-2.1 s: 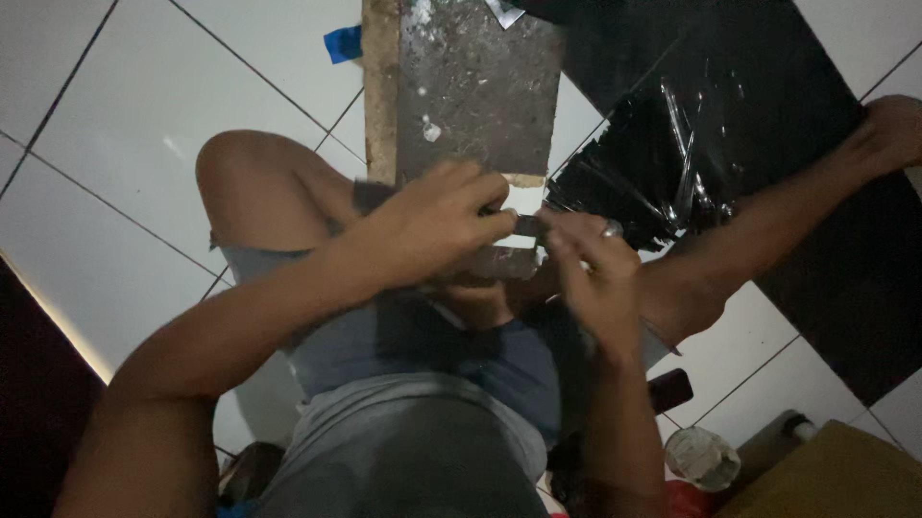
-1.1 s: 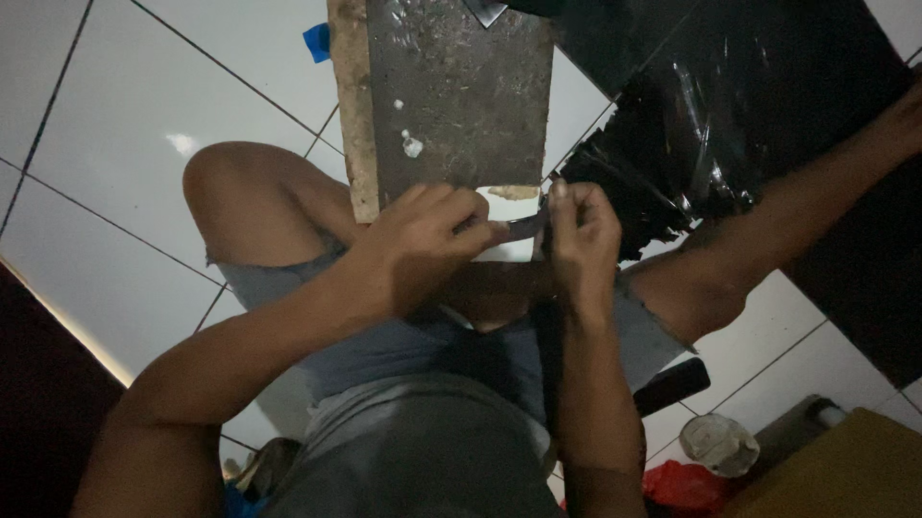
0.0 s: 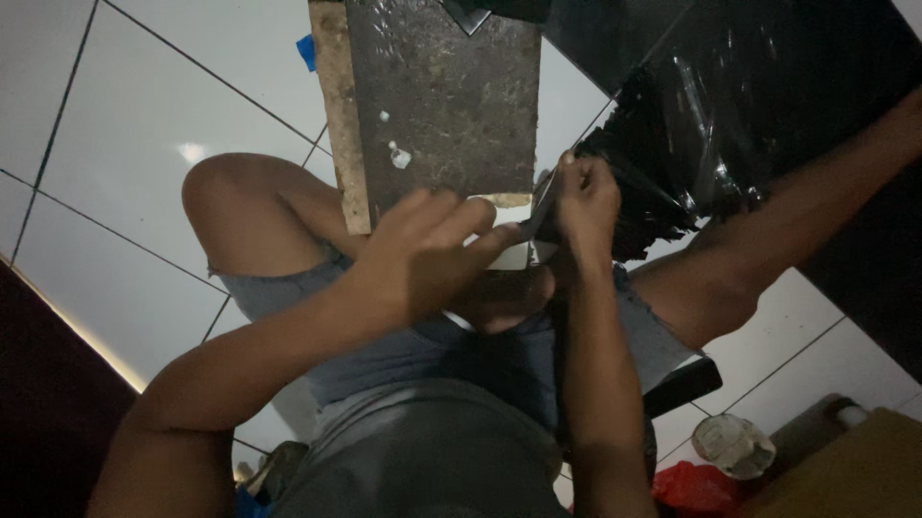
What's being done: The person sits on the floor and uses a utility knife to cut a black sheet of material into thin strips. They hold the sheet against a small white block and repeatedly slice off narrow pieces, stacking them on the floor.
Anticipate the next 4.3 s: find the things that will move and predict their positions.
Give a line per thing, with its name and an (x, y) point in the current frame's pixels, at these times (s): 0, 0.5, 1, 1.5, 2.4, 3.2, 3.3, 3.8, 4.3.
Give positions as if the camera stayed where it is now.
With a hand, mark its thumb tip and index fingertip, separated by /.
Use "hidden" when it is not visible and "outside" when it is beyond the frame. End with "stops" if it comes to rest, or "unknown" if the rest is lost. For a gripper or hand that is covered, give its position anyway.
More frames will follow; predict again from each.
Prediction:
black plastic strip: (536, 220) (602, 213) (517, 250) (464, 242) (467, 245) (520, 241) (519, 240) (523, 237) (529, 232)
left hand: (488, 258)/(509, 232) (490, 255)/(525, 223) (490, 272)/(509, 229) (477, 271)/(494, 236) (468, 273)/(490, 250) (469, 275)/(495, 249) (473, 267)/(498, 246) (469, 266)/(502, 248) (471, 274)/(508, 246)
right hand: (568, 158)/(569, 172) (748, 197)/(743, 189) (500, 332)/(510, 317) (523, 253)/(521, 234) (556, 281)/(531, 255) (555, 208)/(548, 224) (553, 207)/(548, 224) (565, 180)/(562, 195) (571, 165)/(569, 182)

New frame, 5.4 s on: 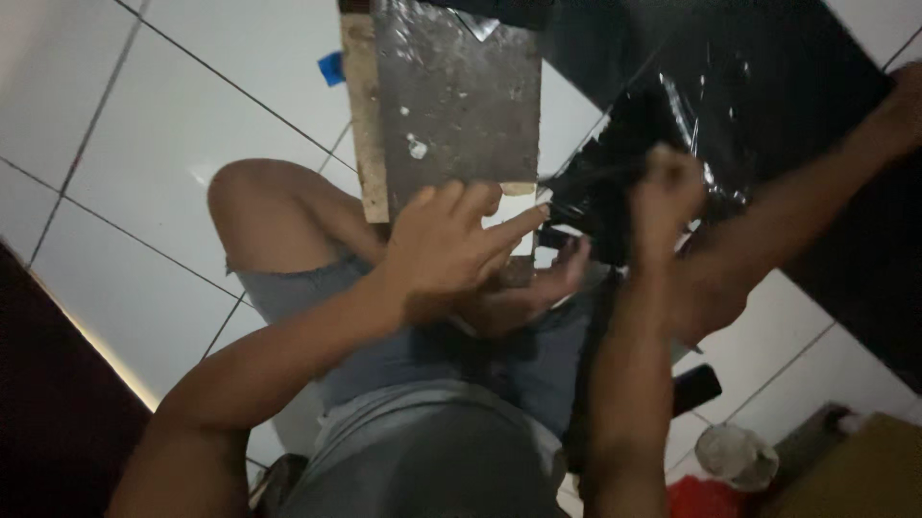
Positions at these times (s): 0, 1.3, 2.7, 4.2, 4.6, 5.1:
black plastic strip: hidden (480, 38) (368, 236) (529, 222) (530, 222) (538, 218)
left hand: (499, 247)/(538, 209) (456, 148)/(494, 129) (484, 284)/(499, 237) (482, 246)/(514, 225) (482, 241)/(515, 224) (493, 237)/(518, 222)
right hand: (660, 140)/(661, 151) (642, 217)/(647, 208) (546, 255)/(522, 231) (560, 175)/(554, 190) (562, 169)/(560, 184) (568, 160)/(567, 178)

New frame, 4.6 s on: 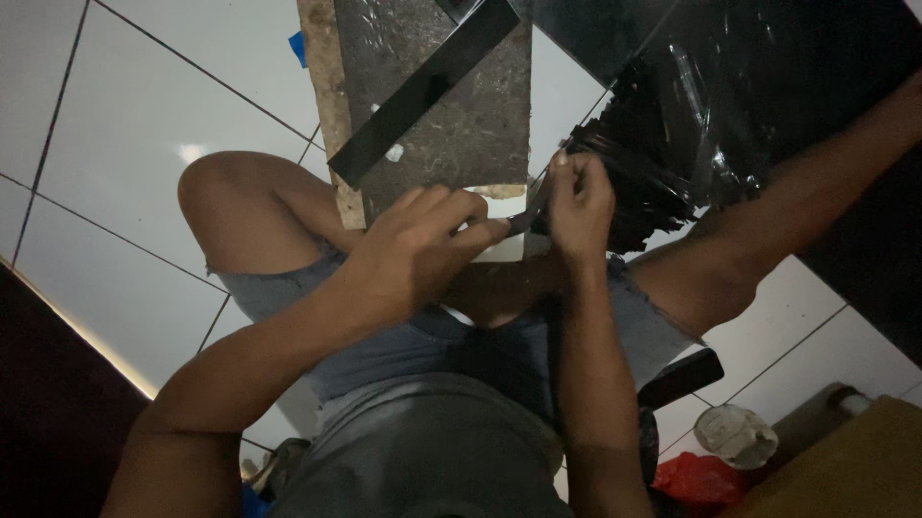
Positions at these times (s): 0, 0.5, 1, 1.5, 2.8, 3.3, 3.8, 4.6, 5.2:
black plastic strip: (524, 220) (534, 215) (542, 206) (517, 260) (520, 204) (514, 215) (530, 213) (577, 211) (472, 225)
left hand: (470, 247)/(505, 230) (481, 244)/(508, 228) (486, 239)/(492, 218) (495, 260)/(496, 246) (481, 235)/(485, 215) (470, 248)/(489, 225) (486, 262)/(508, 238) (497, 263)/(538, 221) (430, 229)/(450, 195)
right hand: (561, 158)/(559, 173) (569, 147)/(568, 166) (625, 159)/(626, 157) (530, 287)/(538, 270) (561, 203)/(538, 209) (549, 190)/(551, 205) (552, 189)/(540, 201) (585, 215)/(596, 199) (512, 233)/(514, 213)

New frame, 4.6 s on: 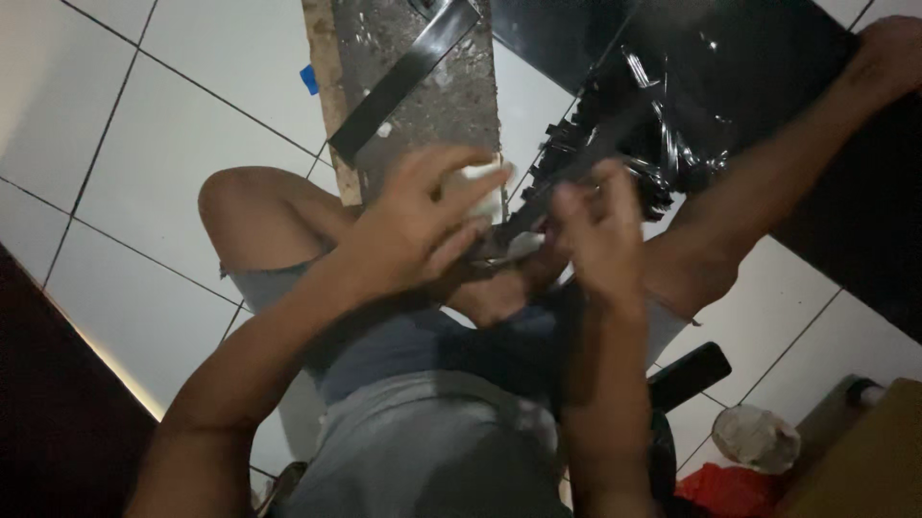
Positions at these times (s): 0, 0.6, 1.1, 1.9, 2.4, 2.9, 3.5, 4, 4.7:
black plastic strip: (555, 184) (459, 198) (360, 201) (369, 213) (372, 211) (365, 213) (376, 212) (367, 220) (508, 209)
left hand: (482, 226)/(512, 176) (422, 205)/(438, 171) (469, 220)/(474, 199) (479, 242)/(476, 213) (479, 247)/(484, 199) (479, 228)/(483, 209) (474, 261)/(489, 209) (476, 243)/(494, 209) (466, 238)/(490, 214)
right hand: (562, 187)/(571, 172) (496, 203)/(496, 184) (503, 219)/(495, 194) (526, 199)/(521, 197) (525, 205)/(524, 202) (496, 215)/(497, 197) (525, 197)/(520, 202) (518, 188)/(510, 201) (533, 182)/(520, 198)

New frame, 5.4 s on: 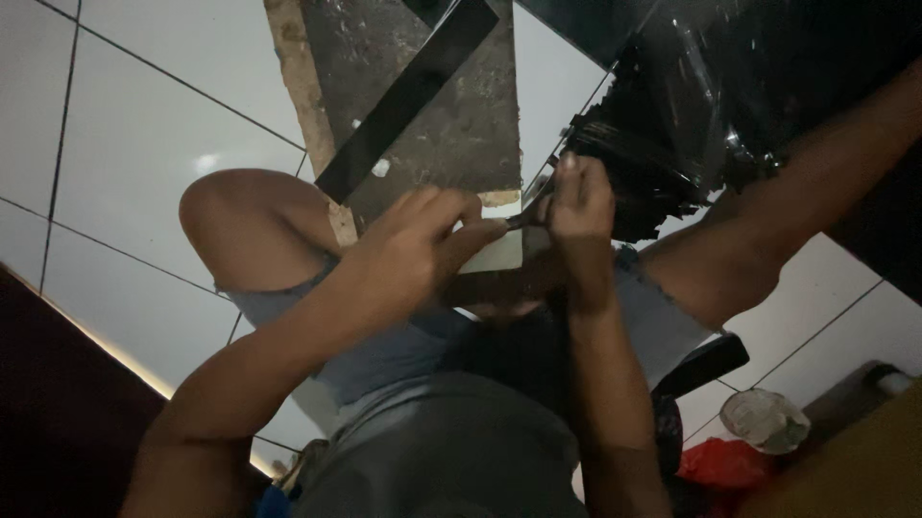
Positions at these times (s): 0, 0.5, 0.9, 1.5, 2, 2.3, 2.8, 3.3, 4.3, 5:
black plastic strip: (530, 216) (556, 190) (599, 162) (569, 192) hidden hidden hidden hidden hidden hidden
black plastic strip: (408, 101) (408, 101) (408, 101) (408, 101) (408, 101) (408, 101) (422, 94) (450, 239) (454, 250) (502, 236)
left hand: (473, 258)/(503, 227) (471, 256)/(508, 224) (460, 249)/(492, 225) (497, 237)/(501, 212) (475, 221)/(485, 191) (455, 192)/(465, 163) (415, 120)/(407, 97) (448, 266)/(451, 231) (449, 272)/(478, 246) (470, 268)/(483, 245)
right hand: (568, 159)/(552, 176) (586, 153)/(575, 167) (696, 170)/(682, 182) (677, 203)/(660, 206) (784, 207)/(784, 202) (690, 192)/(703, 181) (650, 228)/(656, 224) (551, 241)/(553, 215) (533, 264)/(502, 241) (529, 208)/(523, 220)

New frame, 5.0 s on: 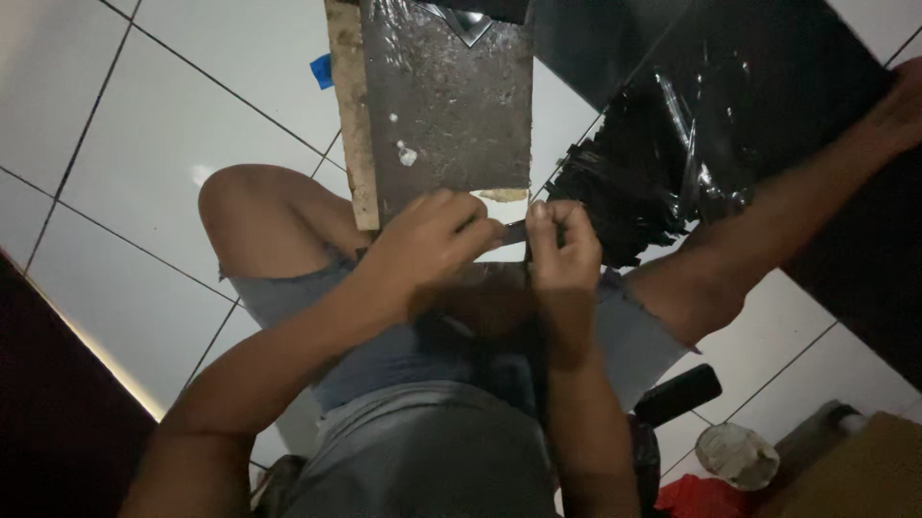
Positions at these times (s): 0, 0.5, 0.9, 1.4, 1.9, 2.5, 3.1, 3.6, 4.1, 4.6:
black plastic strip: (513, 233) (522, 229) (528, 230) (539, 225) (569, 219) (494, 216) (435, 237) (431, 245) (445, 251) (506, 243)
left hand: (483, 259)/(498, 237) (476, 252)/(503, 236) (484, 246)/(511, 230) (485, 248)/(520, 226) (492, 248)/(535, 227) (493, 241)/(507, 205) (464, 263)/(481, 234) (470, 280)/(483, 247) (482, 314)/(487, 249) (461, 266)/(489, 248)
right hand: (539, 209)/(531, 222) (553, 193)/(545, 212) (562, 179)/(554, 194) (569, 174)/(566, 183) (629, 184)/(621, 196) (460, 365)/(469, 357) (511, 255)/(508, 227) (535, 268)/(505, 243) (547, 258)/(531, 225) (530, 224)/(526, 237)

